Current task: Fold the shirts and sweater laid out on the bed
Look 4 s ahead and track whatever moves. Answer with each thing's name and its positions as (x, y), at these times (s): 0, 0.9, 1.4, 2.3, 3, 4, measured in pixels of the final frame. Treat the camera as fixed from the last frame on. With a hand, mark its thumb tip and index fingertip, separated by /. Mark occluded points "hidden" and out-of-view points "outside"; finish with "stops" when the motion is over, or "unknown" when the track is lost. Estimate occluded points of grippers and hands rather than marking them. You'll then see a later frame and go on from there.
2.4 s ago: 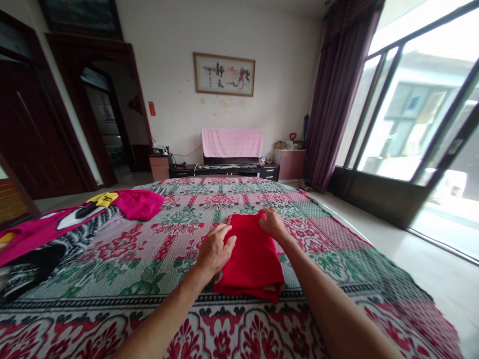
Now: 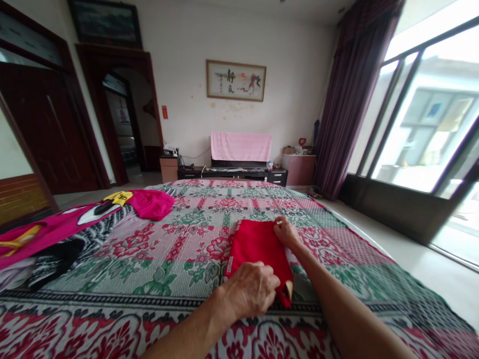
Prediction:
red shirt: (259, 255) (226, 227) (238, 239) (235, 250) stops
left hand: (274, 292)/(271, 293) (214, 213)/(216, 213) (199, 220)/(194, 224) (194, 229)/(199, 226) (205, 238)/(205, 230) (185, 243)/(190, 239)
right hand: (278, 227)/(276, 220) (264, 226)/(259, 223) (268, 215)/(269, 220) (260, 226)/(259, 223) (266, 231)/(264, 224) (271, 230)/(269, 226)

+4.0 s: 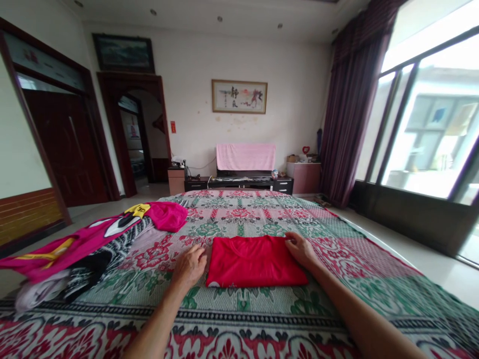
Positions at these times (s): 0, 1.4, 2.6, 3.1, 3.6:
left hand: (202, 255)/(206, 251) (202, 255)/(204, 251) (215, 261)/(210, 268) (217, 255)/(216, 256) (217, 258)/(215, 244)
right hand: (287, 241)/(284, 237) (283, 255)/(286, 261) (283, 255)/(285, 260) (281, 250)/(283, 253) (287, 252)/(283, 247)

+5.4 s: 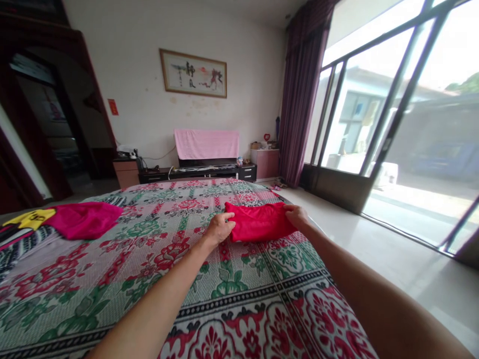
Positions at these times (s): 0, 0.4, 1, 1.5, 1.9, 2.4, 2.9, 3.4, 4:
red shirt: (260, 221) (276, 219) (265, 221) stops
pink cartoon-print T-shirt: (19, 227) (19, 227) (19, 227) (19, 227) (19, 227) (19, 227) (19, 227) (2, 245) (87, 258)
left hand: (232, 224)/(234, 214) (247, 223)/(247, 208) (159, 249)/(161, 249) (89, 273)/(93, 267) (86, 274)/(94, 266) (20, 275)/(29, 257) outside outside (126, 265)/(141, 252)
right hand: (286, 214)/(282, 208) (301, 209)/(299, 205) (215, 251)/(207, 251) (206, 249)/(198, 252) stops

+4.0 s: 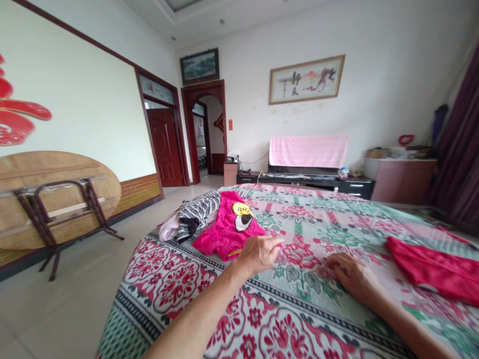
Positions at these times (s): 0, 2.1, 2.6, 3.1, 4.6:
pink cartoon-print T-shirt: (232, 228) (266, 242) (281, 250) (282, 251) (299, 229)
left hand: (278, 247)/(285, 242) (241, 241)/(241, 243) (259, 262)/(256, 264) (255, 260)/(255, 263) (257, 241)/(255, 243)
right hand: (335, 267)/(327, 267) (343, 246)/(337, 239) unknown

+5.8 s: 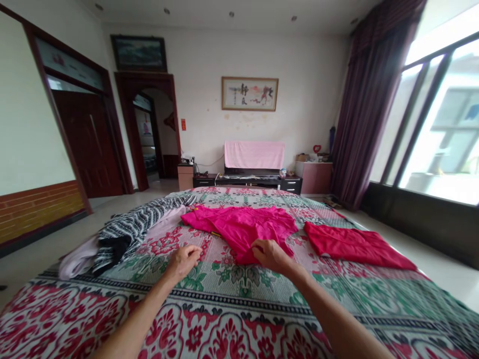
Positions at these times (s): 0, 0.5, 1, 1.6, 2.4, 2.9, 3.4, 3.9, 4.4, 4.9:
pink cartoon-print T-shirt: (245, 226) (247, 234) (249, 233) (249, 232) (243, 235) stops
left hand: (200, 251)/(203, 253) (199, 249)/(202, 250) (190, 225)/(183, 220) (189, 226)/(188, 230) (183, 235)/(182, 239) (194, 229)/(196, 229) (183, 243)/(188, 239) (178, 245)/(181, 247) (201, 243)/(202, 240) (190, 257)/(178, 264)
right hand: (257, 250)/(255, 257) (260, 251)/(262, 257) (254, 250)/(255, 256) (243, 265)/(243, 259) (262, 251)/(260, 253) (256, 256)/(252, 256) stops

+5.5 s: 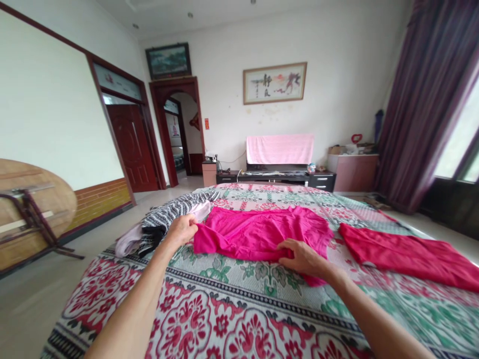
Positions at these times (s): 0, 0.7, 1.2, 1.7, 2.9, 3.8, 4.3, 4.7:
pink cartoon-print T-shirt: (262, 233) (261, 226) (256, 225) (257, 231) (259, 241) (258, 241) (259, 236) (259, 232)
left hand: (193, 227)/(195, 227) (185, 213)/(185, 208) (173, 213)/(170, 208) unknown
right hand: (283, 259)/(277, 251) (321, 237)/(310, 237) (313, 233)/(321, 238) (314, 246)/(311, 241) (304, 264)/(302, 265) (292, 303)/(296, 293) (297, 240)/(293, 242) (309, 233)/(303, 232)

